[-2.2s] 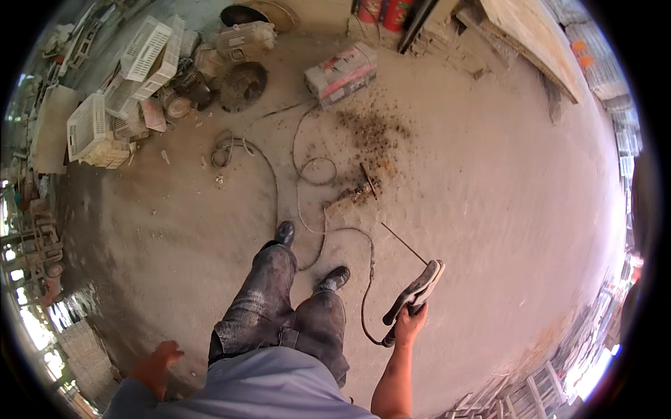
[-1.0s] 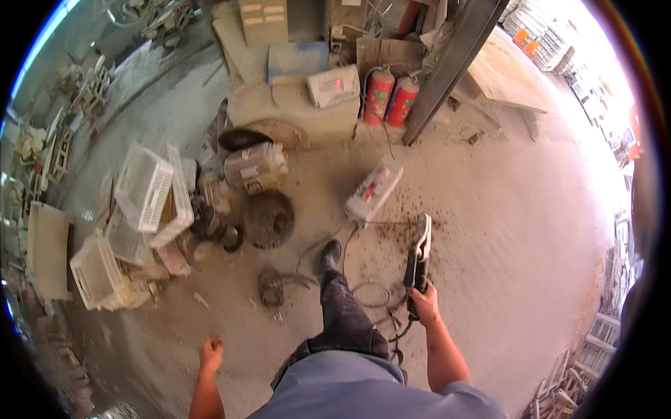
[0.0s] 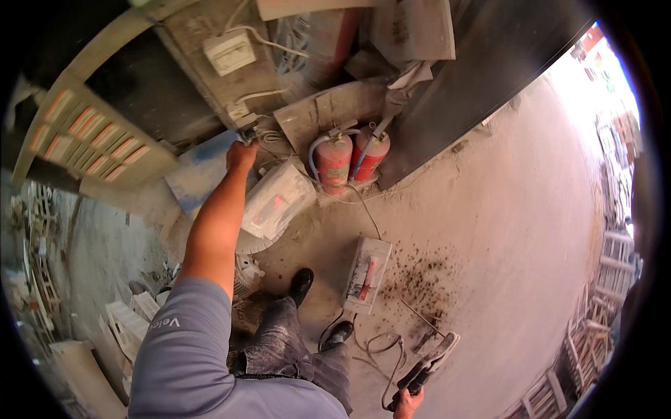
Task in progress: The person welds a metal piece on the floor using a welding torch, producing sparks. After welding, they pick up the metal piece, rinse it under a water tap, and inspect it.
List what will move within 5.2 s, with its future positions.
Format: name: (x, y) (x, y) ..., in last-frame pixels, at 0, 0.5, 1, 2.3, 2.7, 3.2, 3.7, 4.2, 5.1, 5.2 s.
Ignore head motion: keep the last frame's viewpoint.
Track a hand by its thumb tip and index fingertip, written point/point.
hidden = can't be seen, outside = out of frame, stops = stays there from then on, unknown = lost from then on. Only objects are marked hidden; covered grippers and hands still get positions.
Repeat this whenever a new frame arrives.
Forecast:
welding electrode holder with rod: (425, 370) (390, 359) (310, 296) hidden hidden hidden hidden hidden hidden hidden
metal cylinder with shaft and flat bar: (435, 323) (435, 323) (435, 323) (435, 323) (435, 323) (435, 323) (435, 323) (435, 323) (443, 345) (455, 359)
left hand: (257, 143)/(243, 148) (231, 135)/(210, 136) (275, 313)/(276, 295) (361, 346)/(371, 335) (406, 354)/(415, 346) (410, 353)/(413, 348) (422, 355)/(423, 350) (432, 352)/(435, 347) (444, 332)/(449, 328) (442, 335)/(447, 332)
right hand: (403, 377)/(402, 377) (370, 378)/(375, 375) (308, 318)/(312, 317) outside (348, 400)/(345, 399) (384, 359)/(384, 361) (400, 341)/(402, 341) (403, 349)/(408, 356) (440, 355)/(438, 354) (449, 371)/(447, 371)

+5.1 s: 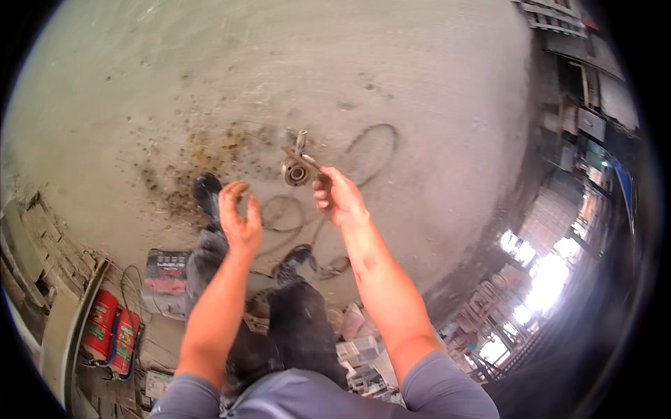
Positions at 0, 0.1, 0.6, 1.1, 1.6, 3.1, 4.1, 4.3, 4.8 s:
metal cylinder with shaft and flat bar: (299, 166) (336, 167) (588, 242) (586, 211) (593, 182) (568, 131) (573, 93) (571, 82) (568, 86)
left hand: (252, 197)/(245, 186) (257, 208)/(250, 196) (196, 214)/(198, 198) (304, 128)/(290, 125) (371, 14)/(346, 5) (592, 86)/(592, 84) (586, 92)/(585, 89) (587, 85)/(589, 83) (559, 107)/(556, 106)
right hand: (324, 167)/(319, 176) (365, 181)/(361, 193) (585, 260)/(580, 268) (583, 224)/(577, 223) (584, 202)/(580, 201) (566, 136)/(565, 134) (573, 95)/(572, 96) (572, 86)/(571, 86) (569, 85)/(568, 86)

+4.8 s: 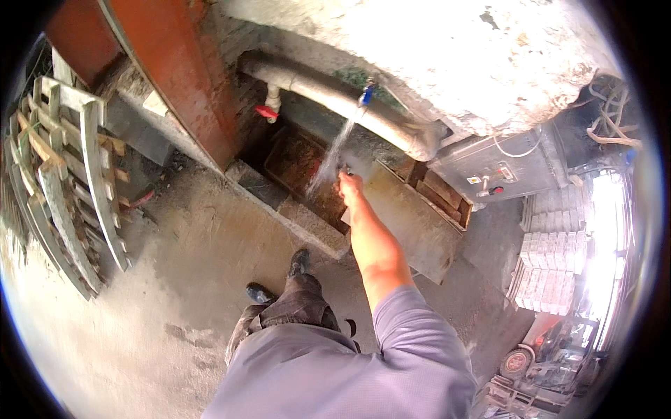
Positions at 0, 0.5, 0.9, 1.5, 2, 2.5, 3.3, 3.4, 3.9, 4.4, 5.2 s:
metal cylinder with shaft and flat bar: (344, 172) (338, 169) (334, 169) (328, 174) (336, 172) (334, 170) (334, 173) (339, 167) (324, 161) stops
left hand: (215, 388)/(206, 390) (218, 393)/(215, 394) (233, 391)/(231, 392) (233, 398)/(232, 399) (240, 402)/(240, 403) (243, 401)/(243, 402) (241, 402)/(241, 402) (242, 400)/(242, 400) (250, 403)/(250, 403) (257, 401)/(258, 401) (254, 398)/(256, 399)
right hand: (340, 170)/(339, 177) (334, 171)/(335, 173) (330, 170)/(327, 173) (326, 178)/(325, 182) (331, 175)/(330, 179) (332, 174)/(330, 178) (333, 176)/(331, 181) (338, 174)/(339, 180) (339, 167)/(344, 163) (341, 164)/(346, 160) (344, 163)/(351, 159)

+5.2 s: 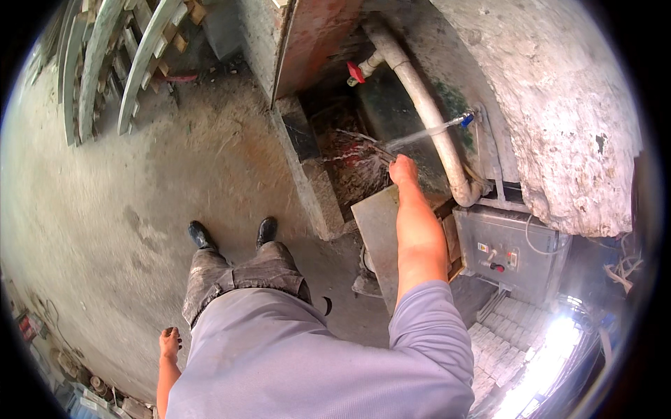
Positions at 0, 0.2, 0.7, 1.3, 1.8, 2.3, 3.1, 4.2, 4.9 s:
metal cylinder with shaft and flat bar: (372, 148) (375, 150) (388, 158) (376, 169) (389, 197) (375, 272) (125, 224) (39, 305) (27, 297)
blue tap handle: (467, 120) (467, 120) (467, 120) (467, 120) (451, 115) (453, 114) hidden hidden hidden
left hand: (175, 327)/(175, 328) (174, 325)/(174, 326) (168, 316)/(168, 316) (226, 157)/(226, 144) (447, 116)/(436, 98) (447, 135)/(429, 140) (143, 250)/(144, 249) (40, 322)/(47, 324) (29, 314)/(34, 314)
right hand: (391, 161)/(397, 162) (391, 161)/(397, 162) (395, 163)/(398, 166) (384, 175)/(381, 175) (385, 211)/(380, 211) (370, 285)/(363, 286) (158, 274)/(158, 267) (43, 298)/(35, 282) (32, 294)/(22, 286)

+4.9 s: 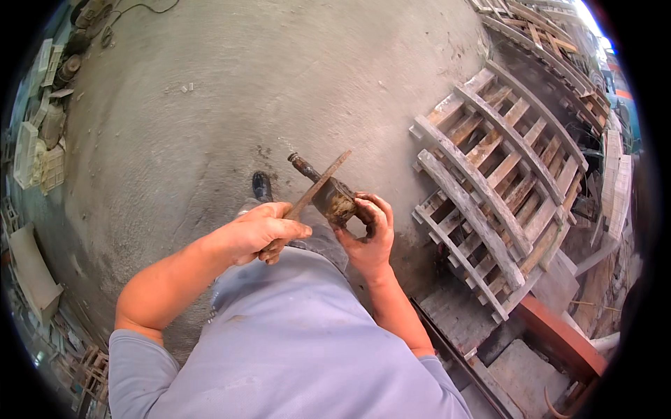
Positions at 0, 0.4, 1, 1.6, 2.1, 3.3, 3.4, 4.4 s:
metal cylinder with shaft and flat bar: (327, 196) (392, 208) (433, 222) (433, 221) (438, 227) (433, 238) (431, 240) (419, 245)
left hand: (308, 232)/(297, 226) (370, 238)/(353, 233) (404, 247)/(390, 239) (398, 235)/(385, 227) (400, 240)/(390, 231) (432, 204)/(399, 238) (431, 204)/(399, 238) (413, 212)/(395, 245)
right hand: (337, 224)/(357, 200) (386, 236)/(416, 217) (419, 247)/(455, 231) (434, 243)/(448, 238) (450, 247)/(434, 236) (421, 262)/(452, 243) (421, 262)/(451, 244) (409, 267)/(439, 247)

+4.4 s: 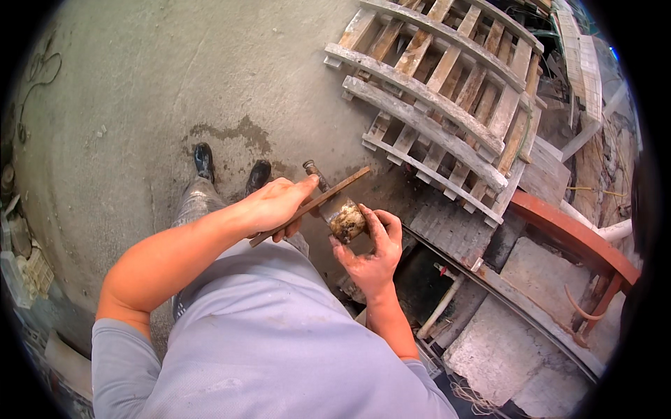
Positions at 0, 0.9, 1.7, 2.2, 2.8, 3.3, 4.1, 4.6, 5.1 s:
metal cylinder with shaft and flat bar: (337, 211) (337, 210) (341, 209) (338, 190) (261, 72) outside hidden hidden hidden
left hand: (314, 177)/(312, 217) (318, 188)/(299, 219) (330, 223)/(323, 206) (330, 211)/(316, 182) (229, 88)/(231, 72) outside unknown
right hand: (335, 238)/(361, 206) (338, 240)/(361, 211) (328, 248)/(365, 193) (337, 219)/(341, 175) (264, 97)/(277, 70) outside unknown

